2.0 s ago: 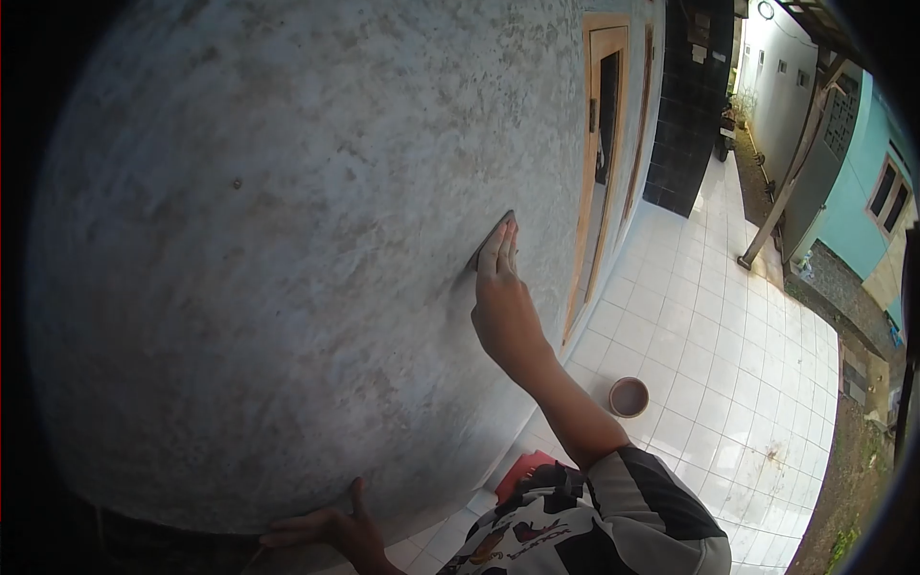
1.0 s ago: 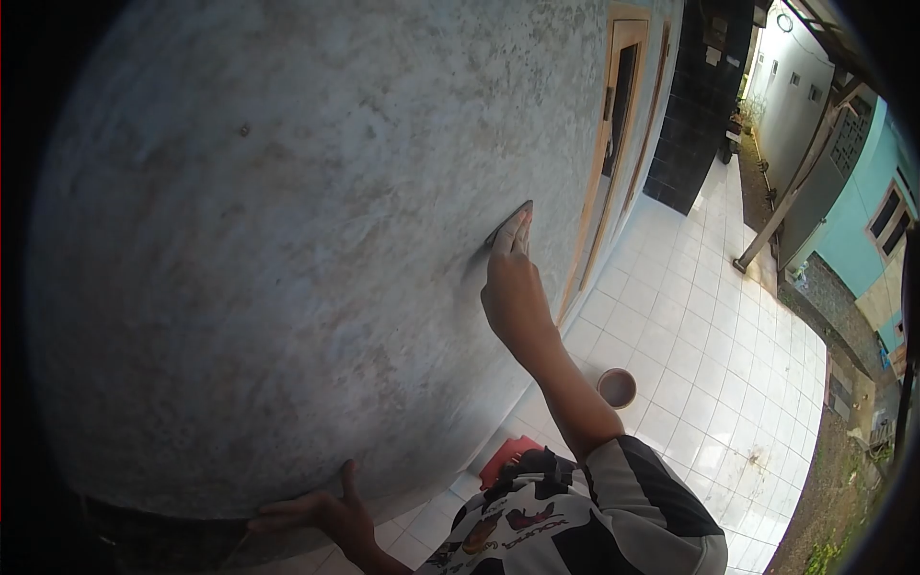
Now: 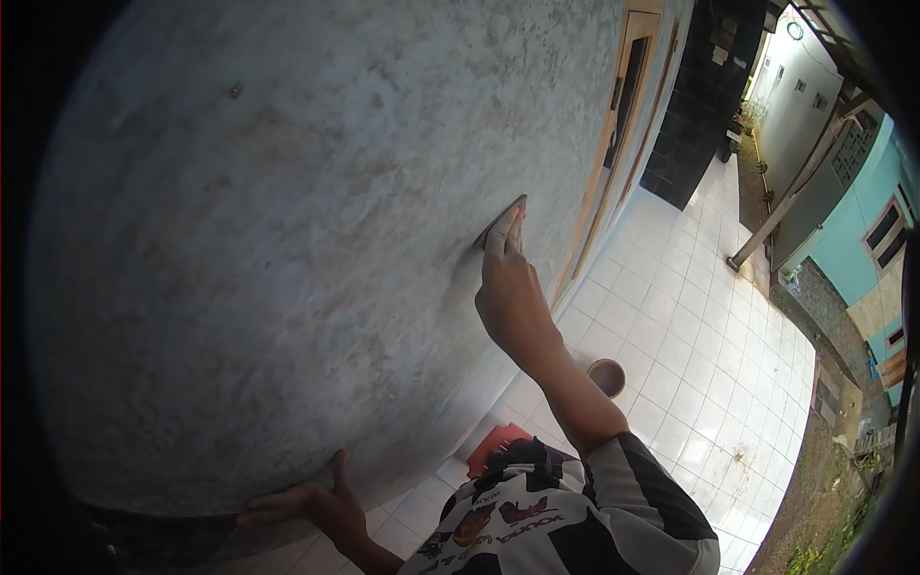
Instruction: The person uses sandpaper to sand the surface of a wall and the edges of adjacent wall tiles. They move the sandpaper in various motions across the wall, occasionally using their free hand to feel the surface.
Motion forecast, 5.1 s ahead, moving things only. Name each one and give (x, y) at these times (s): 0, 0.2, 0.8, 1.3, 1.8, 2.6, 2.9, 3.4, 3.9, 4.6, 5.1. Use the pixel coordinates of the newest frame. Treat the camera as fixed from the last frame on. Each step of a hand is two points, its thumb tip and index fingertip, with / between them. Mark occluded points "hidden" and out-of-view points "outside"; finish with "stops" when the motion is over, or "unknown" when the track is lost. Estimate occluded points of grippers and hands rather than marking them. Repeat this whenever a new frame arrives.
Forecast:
folded brown sandpaper: (503, 218) (518, 204) (523, 187) (561, 146) (552, 148) (538, 166) (544, 168) (560, 163) (549, 173) (556, 181) (532, 210)
left hand: (340, 452)/(304, 470) (339, 456)/(306, 473) (340, 453)/(309, 474) (339, 455)/(298, 482) (334, 462)/(283, 477) (322, 460)/(290, 485) (318, 457)/(291, 481) (318, 460)/(286, 479) (324, 459)/(290, 480) (330, 459)/(298, 482) (322, 458)/(291, 477)
right hand: (511, 259)/(527, 199) (514, 259)/(534, 200) (523, 239)/(541, 181) (553, 209)/(565, 166) (551, 200)/(565, 145) (537, 218)/(551, 159) (547, 211)/(562, 160) (547, 210)/(561, 176) (542, 221)/(558, 177) (542, 240)/(549, 205) (531, 247)/(547, 200)

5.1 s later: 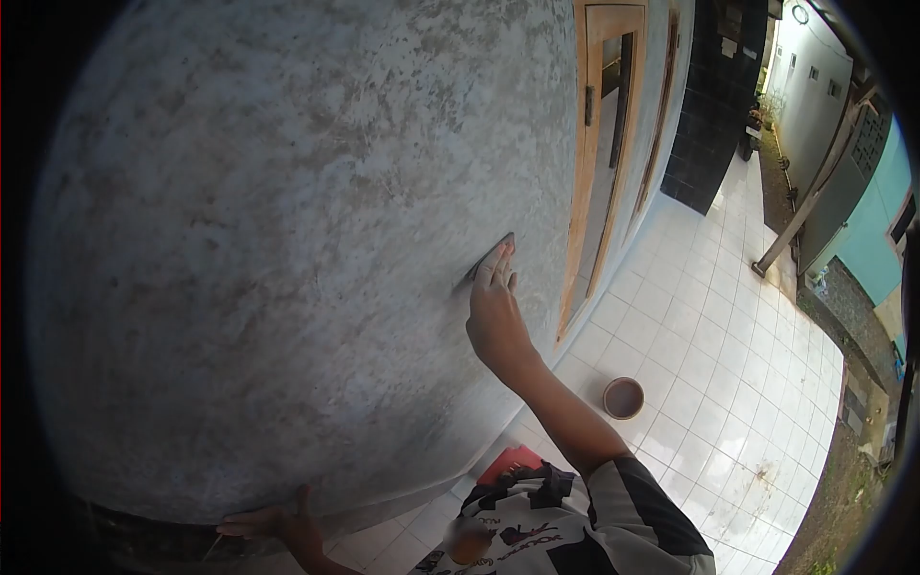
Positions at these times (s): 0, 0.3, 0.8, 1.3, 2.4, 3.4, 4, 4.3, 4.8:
folded brown sandpaper: (490, 254) (445, 275) (407, 290) (408, 293) (377, 470) (318, 376) (352, 375) (351, 383) (355, 394)
left hand: (301, 486)/(278, 498) (304, 488)/(282, 503) (310, 486)/(284, 504) (308, 484)/(246, 505) (384, 496)/(362, 467) (353, 396)/(322, 367) (373, 402)/(358, 363) (376, 410)/(358, 367) (376, 419)/(358, 376)
right hand: (492, 294)/(506, 244) (453, 321)/(451, 265) (412, 334)/(402, 279) (408, 348)/(398, 294) (425, 450)/(413, 421) (421, 388)/(436, 331) unknown

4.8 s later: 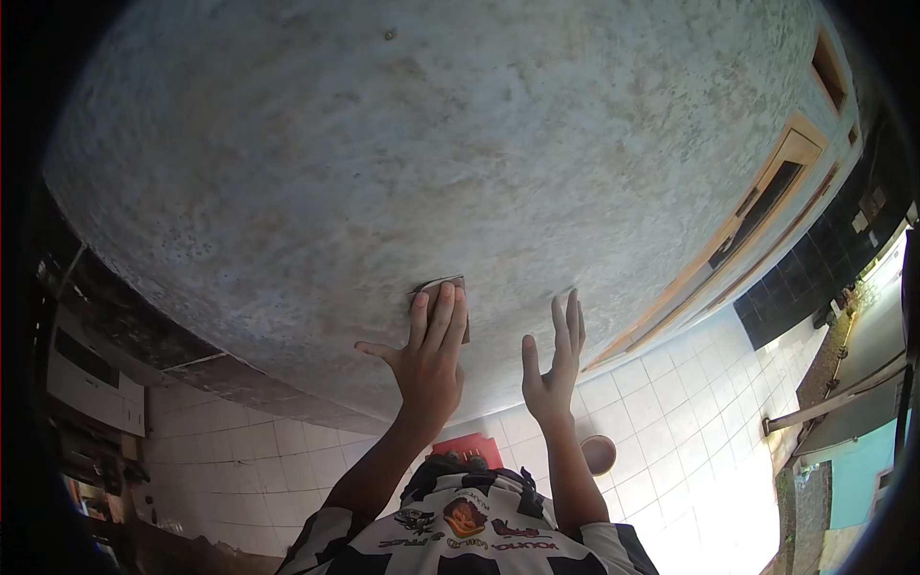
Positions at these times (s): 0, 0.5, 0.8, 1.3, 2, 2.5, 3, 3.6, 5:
folded brown sandpaper: (441, 305) (443, 267) (433, 300) (429, 281) (413, 248) (439, 265) (436, 244) (450, 276) (561, 230)
left hand: (441, 337)/(459, 291) (444, 318)/(460, 259) (433, 340)/(447, 293) (421, 319)/(442, 279) (419, 304)/(441, 241) (424, 265)/(440, 210) (437, 289)/(463, 232) (453, 314)/(467, 271) unknown
right hand: (519, 339)/(557, 297) (603, 336)/(591, 341) (499, 432)/(515, 404) outside (443, 517)/(481, 540) outside/(497, 573) (461, 527)/(477, 536) (517, 347)/(518, 315) (563, 261)/(565, 223)

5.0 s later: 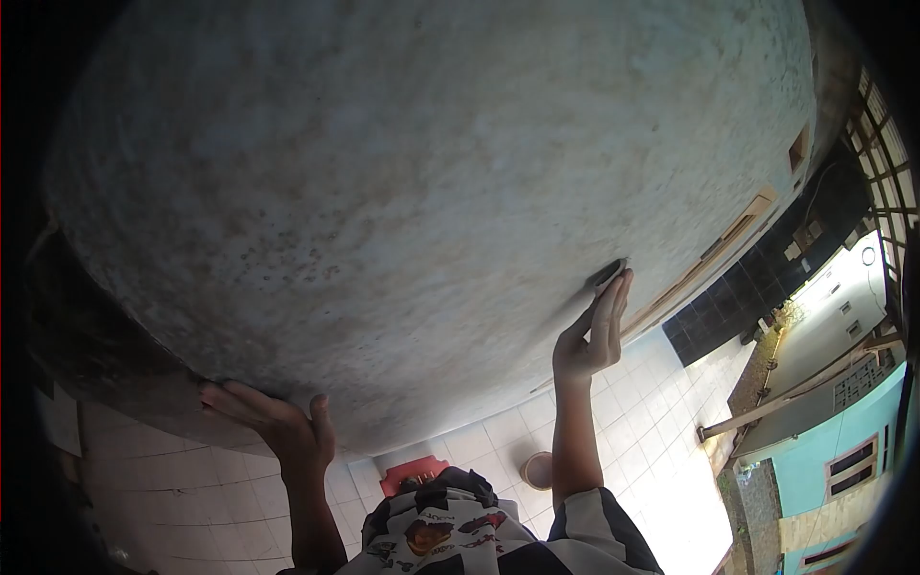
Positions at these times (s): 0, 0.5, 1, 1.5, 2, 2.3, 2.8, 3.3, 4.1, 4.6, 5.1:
folded brown sandpaper: (609, 277) (609, 269) (619, 259) (592, 275) (577, 284) (572, 284) (632, 277) (476, 442) (665, 341) (674, 231) (731, 162)
right hand: (605, 302)/(619, 274) (586, 325)/(613, 268) (586, 322)/(623, 255) (568, 333)/(599, 271) (556, 339)/(584, 280) (554, 338)/(584, 280) (619, 318)/(638, 277) (502, 441)/(478, 407) (653, 335)/(698, 324) (649, 278)/(691, 228) (708, 208)/(751, 164)

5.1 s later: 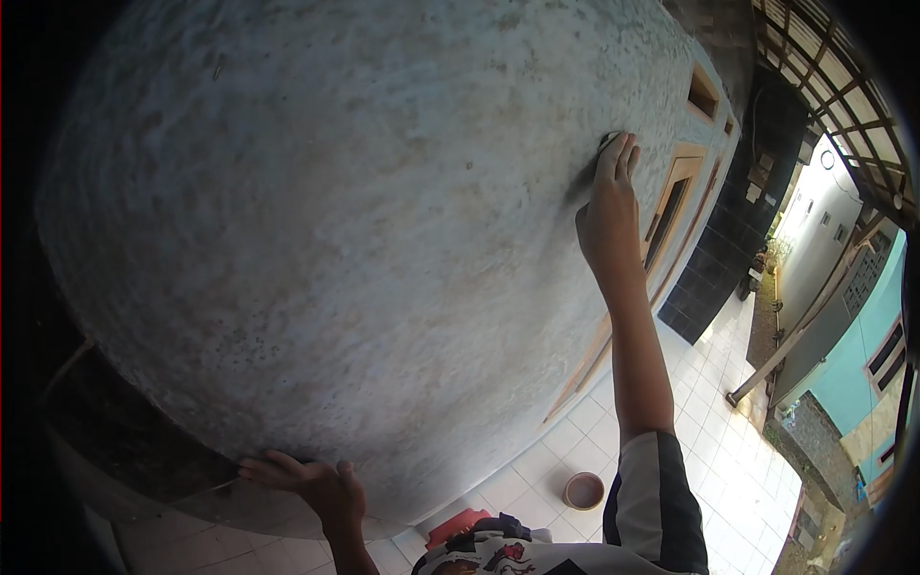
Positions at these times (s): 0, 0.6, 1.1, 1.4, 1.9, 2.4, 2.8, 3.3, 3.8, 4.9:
folded brown sandpaper: (608, 144) (651, 48) (651, 17) (650, 14) (652, 18) outside (655, 4) (661, 15) outside outside
right hand: (604, 196)/(627, 137) (649, 93)/(658, 48) (652, 54)/(652, 15) (651, 54)/(655, 22) (650, 38)/(655, 23) (648, 17)/(650, 6) (661, 31)/(659, 10) (642, 32)/(647, 19) (637, 7)/(652, 1) (629, 16)/(642, 3)

